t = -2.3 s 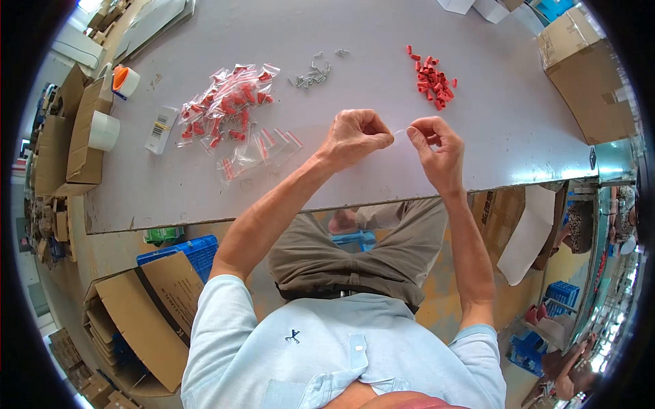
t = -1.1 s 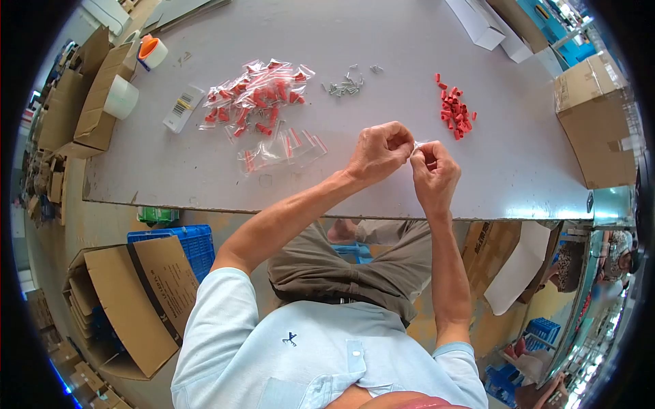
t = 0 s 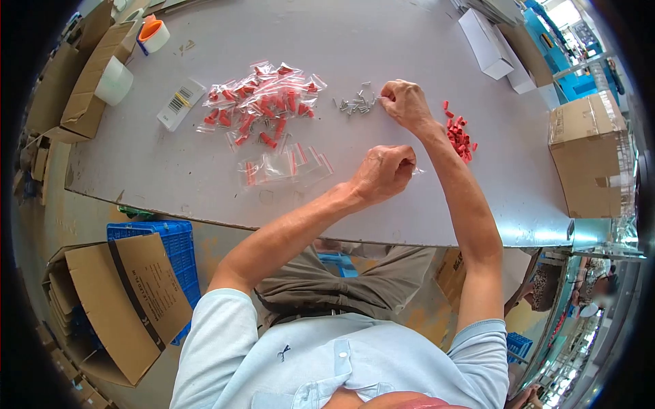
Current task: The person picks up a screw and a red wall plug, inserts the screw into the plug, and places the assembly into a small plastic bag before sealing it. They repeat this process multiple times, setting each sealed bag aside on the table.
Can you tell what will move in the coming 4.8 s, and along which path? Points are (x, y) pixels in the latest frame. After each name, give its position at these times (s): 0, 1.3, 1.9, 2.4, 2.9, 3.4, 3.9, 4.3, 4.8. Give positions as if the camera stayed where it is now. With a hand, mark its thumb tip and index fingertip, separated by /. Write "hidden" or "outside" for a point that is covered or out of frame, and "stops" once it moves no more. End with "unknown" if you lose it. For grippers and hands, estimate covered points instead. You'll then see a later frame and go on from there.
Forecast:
small clear zip bag: (419, 171) (413, 160) (419, 157) (425, 163) (429, 170) (425, 174) stops
small silver screw: (380, 98) hidden (426, 170) (419, 172) hidden hidden hidden hidden hidden
left hand: (408, 164)/(409, 161) (408, 157)/(409, 155) (412, 155)/(411, 152) (418, 162)/(419, 160) (424, 175)/(429, 173) (421, 174)/(423, 172) (417, 169)/(418, 168) (413, 171)/(416, 168) (419, 172)/(416, 172)
right hand: (384, 96)/(386, 93) (440, 153)/(437, 147) (426, 173)/(431, 169) (424, 174)/(427, 168) (434, 176)/(429, 166) (434, 177)/(430, 174) (429, 181)/(427, 178) (428, 181)/(429, 181) (440, 189)/(447, 182)

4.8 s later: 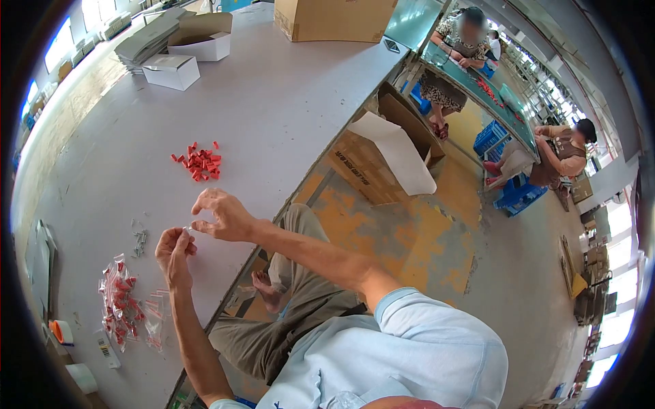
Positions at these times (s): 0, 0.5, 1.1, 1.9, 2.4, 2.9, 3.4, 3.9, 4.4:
red wall plug: hidden hidden hidden (208, 199) (197, 204) (182, 229) (178, 231) (184, 229) (183, 229)
right hand: (195, 224)/(197, 211) (200, 216)/(202, 221) (219, 178)/(218, 170) (210, 197)/(211, 192) (199, 206)/(200, 203) (183, 225)/(184, 222) (181, 231)/(180, 227) (199, 205)/(200, 204) (202, 206)/(200, 196)

